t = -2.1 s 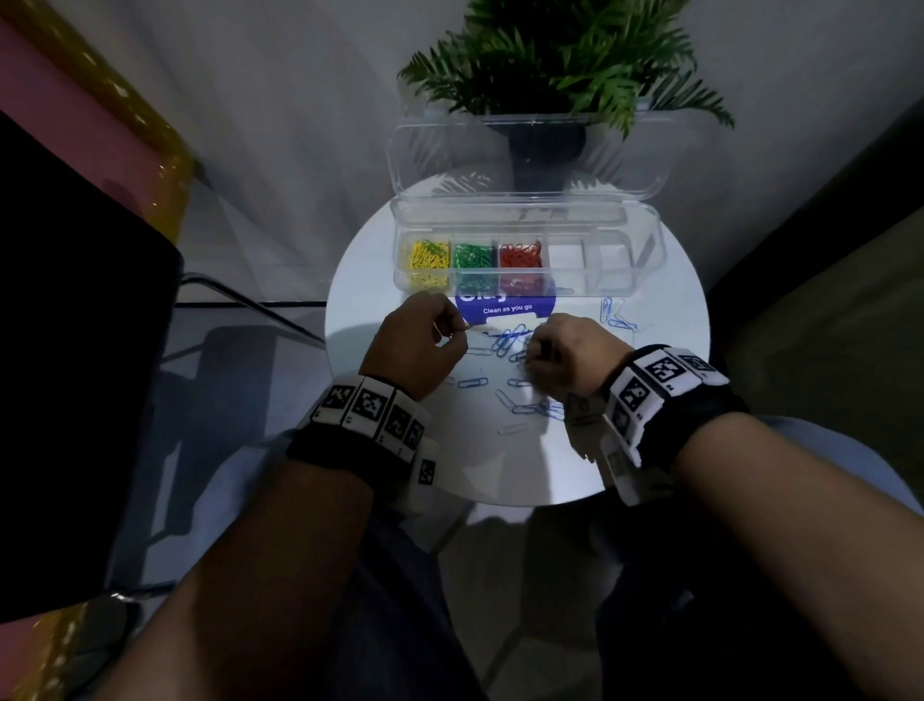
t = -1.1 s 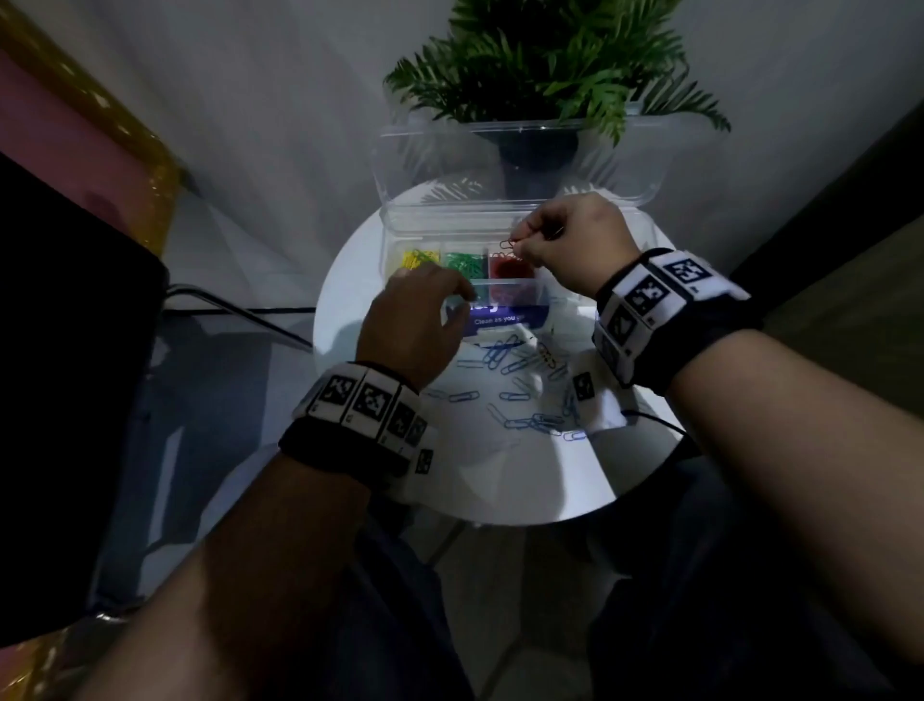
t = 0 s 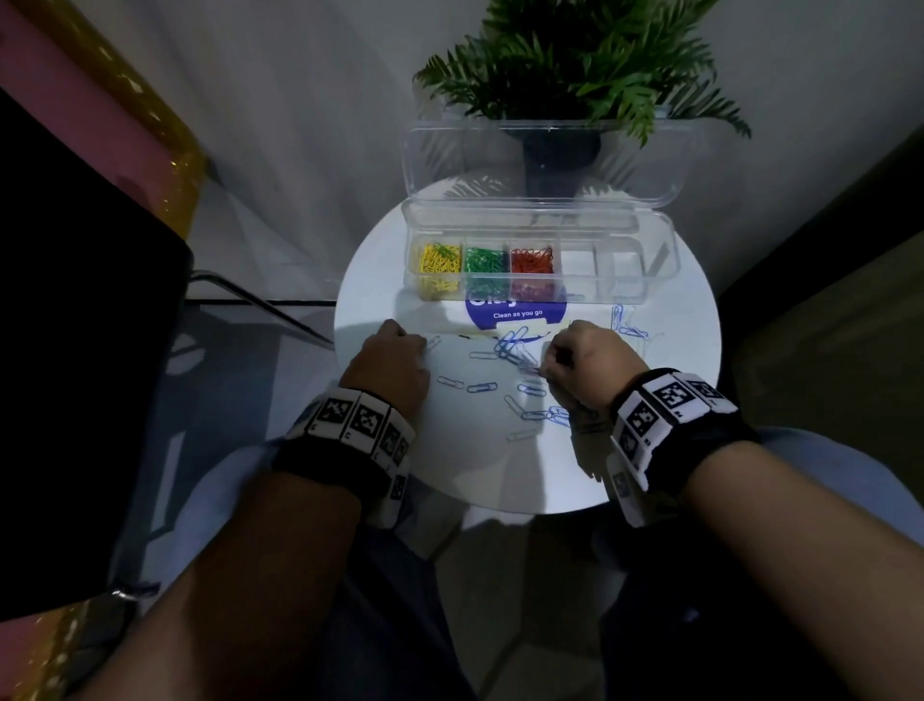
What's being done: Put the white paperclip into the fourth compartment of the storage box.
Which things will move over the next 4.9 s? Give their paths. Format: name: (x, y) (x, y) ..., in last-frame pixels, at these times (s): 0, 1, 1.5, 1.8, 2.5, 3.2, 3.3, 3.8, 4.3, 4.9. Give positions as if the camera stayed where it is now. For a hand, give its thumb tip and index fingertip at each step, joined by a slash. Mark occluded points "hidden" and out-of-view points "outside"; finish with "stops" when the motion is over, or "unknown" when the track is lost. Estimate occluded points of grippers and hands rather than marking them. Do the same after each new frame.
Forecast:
left hand: (424, 366)/(424, 345) (444, 369)/(447, 368) (446, 369)/(447, 367) (453, 363)/(459, 359) (457, 361)/(457, 354) (463, 358)/(472, 359) (481, 361)/(469, 357) (474, 358)/(468, 360) (491, 367)/(490, 352) (463, 353)/(462, 352)
right hand: (545, 366)/(550, 368) (529, 363)/(528, 363) (551, 346)/(549, 349) (555, 331)/(548, 337) (544, 229)/(533, 232) (554, 372)/(552, 373) (537, 398)/(529, 393) (531, 382)/(535, 386) (527, 371)/(517, 369) (524, 367)/(523, 366)

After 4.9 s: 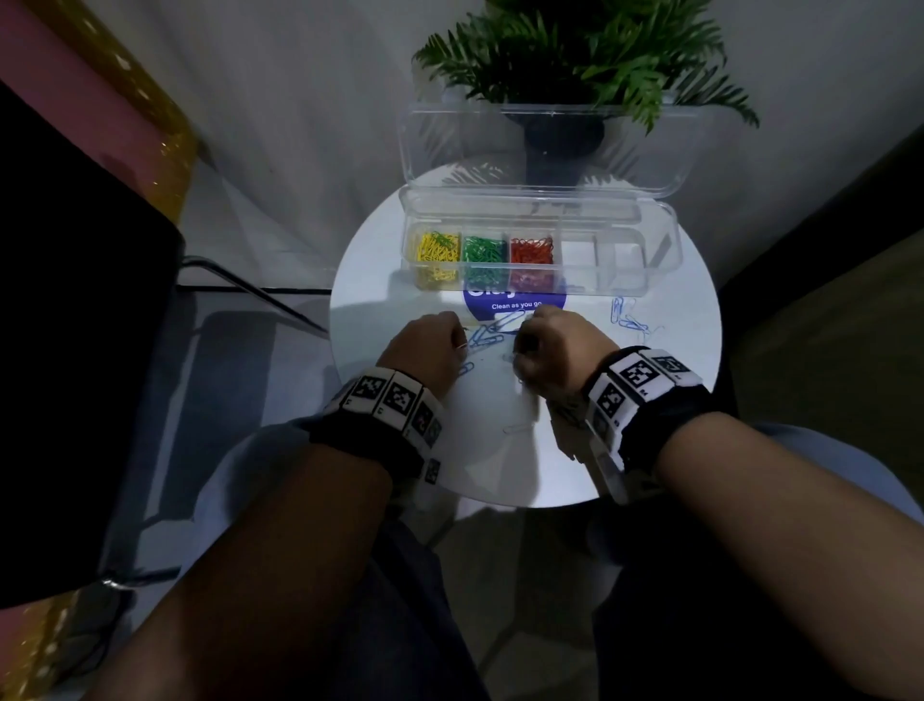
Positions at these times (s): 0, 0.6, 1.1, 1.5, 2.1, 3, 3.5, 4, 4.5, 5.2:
white paperclip: hidden hidden hidden hidden (584, 334) (565, 323) hidden hidden hidden hidden
left hand: (461, 344)/(460, 344) (515, 281)/(530, 273) (575, 240)/(585, 230) (530, 370)/(520, 343) (517, 356)/(508, 356) (496, 324)/(490, 324) (582, 235)/(584, 235) (524, 268)/(530, 265) (511, 330)/(511, 329) (514, 346)/(511, 345)
right hand: (522, 359)/(522, 358) (600, 234)/(597, 225) (626, 309)/(619, 317) (586, 343)/(580, 337) (587, 342)/(594, 347) (567, 334)/(569, 338) (606, 318)/(621, 322) (605, 239)/(600, 237) (556, 315)/(549, 314) (562, 353)/(561, 347)

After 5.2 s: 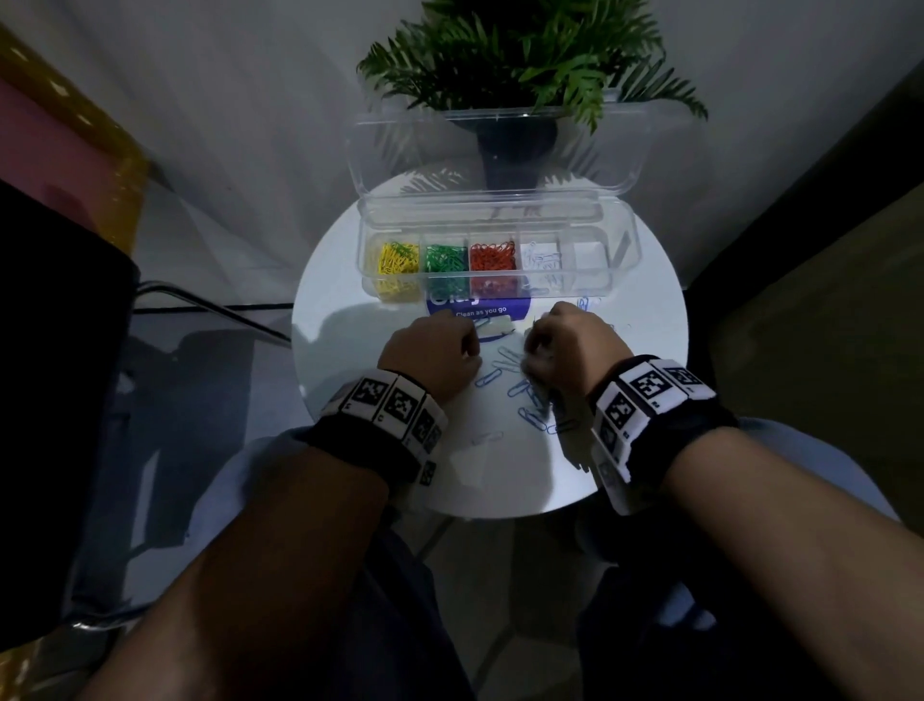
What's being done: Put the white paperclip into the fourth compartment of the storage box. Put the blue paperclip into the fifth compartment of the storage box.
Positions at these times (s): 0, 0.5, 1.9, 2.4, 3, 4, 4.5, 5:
white paperclip: hidden hidden (593, 317) (573, 311) (574, 263) hidden hidden hidden
white paperclip: hidden hidden (535, 361) (510, 299) hidden hidden hidden hidden
left hand: (479, 355)/(476, 353) (502, 357)/(497, 346) (530, 360)/(532, 352) (508, 304)/(500, 307) (501, 255)/(506, 245) (521, 360)/(516, 355) (474, 416)/(489, 418) (488, 428)/(487, 426)
right hand: (527, 359)/(527, 352) (529, 359)/(537, 357) (601, 323)/(604, 322) (581, 331)/(582, 329) (581, 270)/(591, 270) (588, 407)/(590, 398) (574, 376)/(569, 377) (571, 396)/(562, 388)

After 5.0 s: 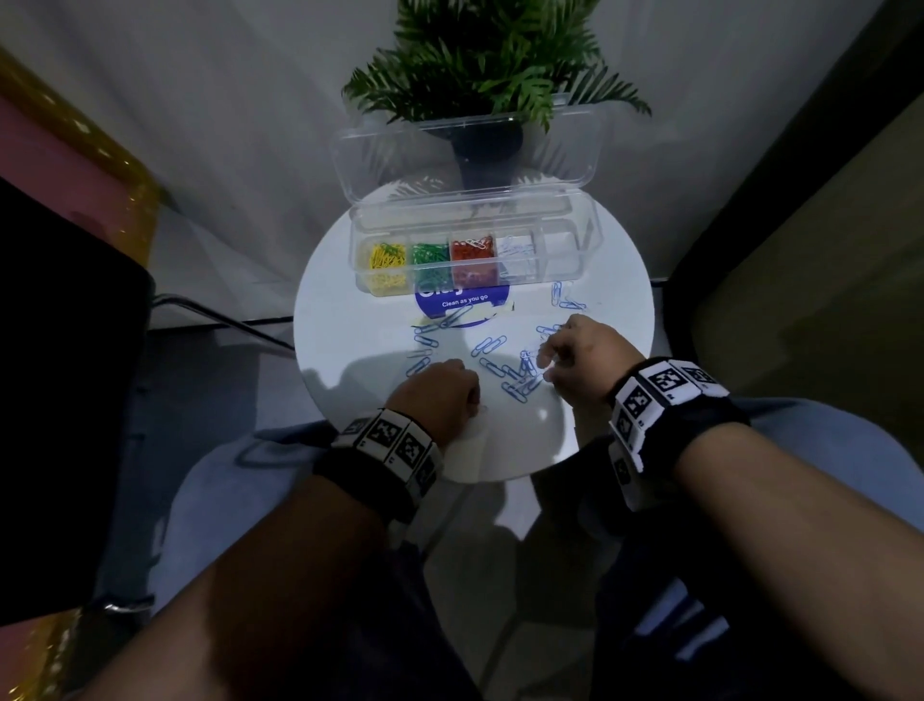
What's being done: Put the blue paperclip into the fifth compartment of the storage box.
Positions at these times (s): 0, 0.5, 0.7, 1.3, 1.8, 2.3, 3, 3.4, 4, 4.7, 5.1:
white paperclip: hidden (455, 344) (462, 310) hidden hidden hidden hidden hidden hidden hidden hidden
white paperclip: hidden (559, 348) (556, 349) (575, 308) (526, 225) hidden hidden hidden hidden hidden hidden
white paperclip: hidden hidden hidden hidden hidden hidden (515, 331) (507, 309) hidden hidden hidden
white paperclip: hidden hidden hidden hidden hidden hidden hidden hidden (547, 360) (556, 326) (562, 305)
left hand: (476, 402)/(475, 401) (465, 348)/(467, 340) (469, 312)/(469, 304) (511, 236)/(517, 225) (489, 295)/(493, 289) (547, 360)/(541, 339) (517, 329)/(511, 331) (496, 310)/(496, 303) (504, 328)/(506, 325) (524, 333)/(518, 320) (524, 334)/(519, 321)
right hand: (550, 370)/(542, 364) (560, 359)/(558, 351) (558, 357)/(560, 358) (575, 314)/(575, 321) (528, 222)/(528, 224) (558, 232)/(555, 227) (576, 354)/(571, 353) (556, 367)/(551, 369) (591, 348)/(571, 333) (550, 354)/(547, 355) (568, 308)/(569, 312)

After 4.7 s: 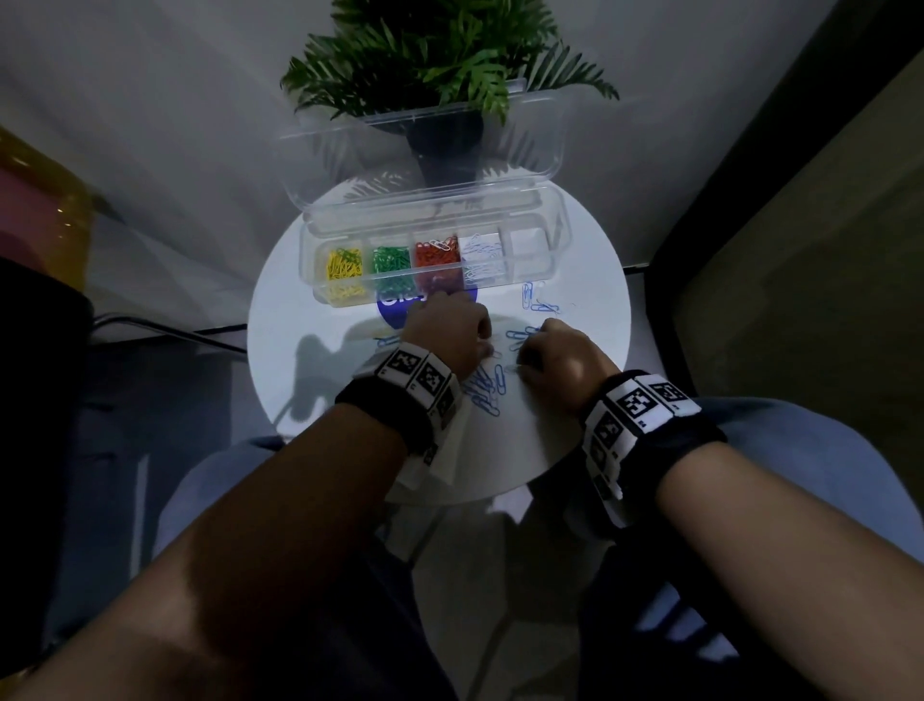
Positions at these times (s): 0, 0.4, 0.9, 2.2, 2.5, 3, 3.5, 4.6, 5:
white paperclip: (527, 334) (532, 312) hidden hidden hidden hidden hidden hidden hidden
small bunch of white paperclips: hidden hidden hidden (581, 310) hidden hidden hidden hidden (557, 341)
left hand: (495, 340)/(489, 326) (495, 341)/(490, 327) (477, 308)/(480, 307) (470, 381)/(485, 368) (500, 326)/(530, 288) (470, 348)/(487, 337) (501, 324)/(534, 311) (511, 336)/(514, 327) (526, 355)/(538, 345)
right hand: (523, 363)/(520, 362) (539, 314)/(540, 318) (493, 202)/(491, 204) (593, 310)/(585, 312) (571, 335)/(557, 335) (565, 343)/(552, 338) (566, 341)/(568, 345) (543, 363)/(540, 364) (560, 348)/(563, 352)

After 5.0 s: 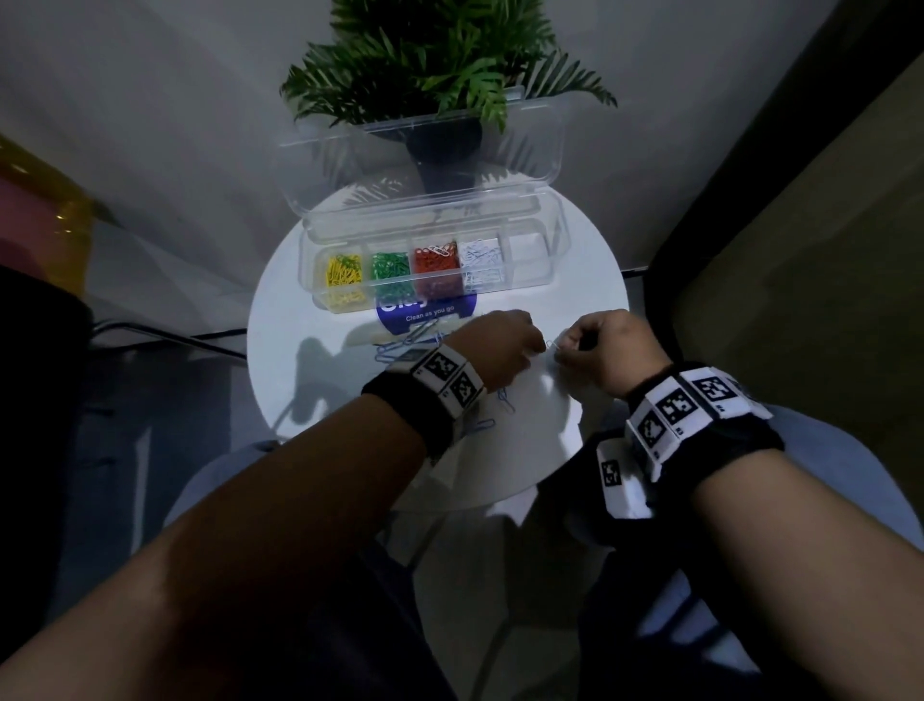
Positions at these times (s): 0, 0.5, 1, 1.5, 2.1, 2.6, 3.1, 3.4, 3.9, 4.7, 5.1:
small bunch of white paperclips: (556, 347) (543, 346) (535, 345) (530, 280) hidden hidden hidden hidden hidden hidden hidden
left hand: (525, 361)/(537, 350) (495, 354)/(506, 349) (511, 409)/(523, 398) (502, 399)/(513, 395) (459, 253)/(469, 255) (452, 270)/(462, 261) (404, 382)/(411, 350) (423, 380)/(435, 346) (342, 352)/(356, 342) (368, 367)/(372, 370) (403, 343)/(403, 342)
right hand: (559, 353)/(563, 357) (550, 352)/(554, 351) (540, 353)/(542, 353) (527, 293)/(535, 283) (503, 232)/(497, 224) (530, 266)/(518, 249) (471, 375)/(462, 365) (476, 361)/(461, 351) (472, 359)/(477, 354) (478, 240)/(478, 244) (425, 337)/(423, 321)

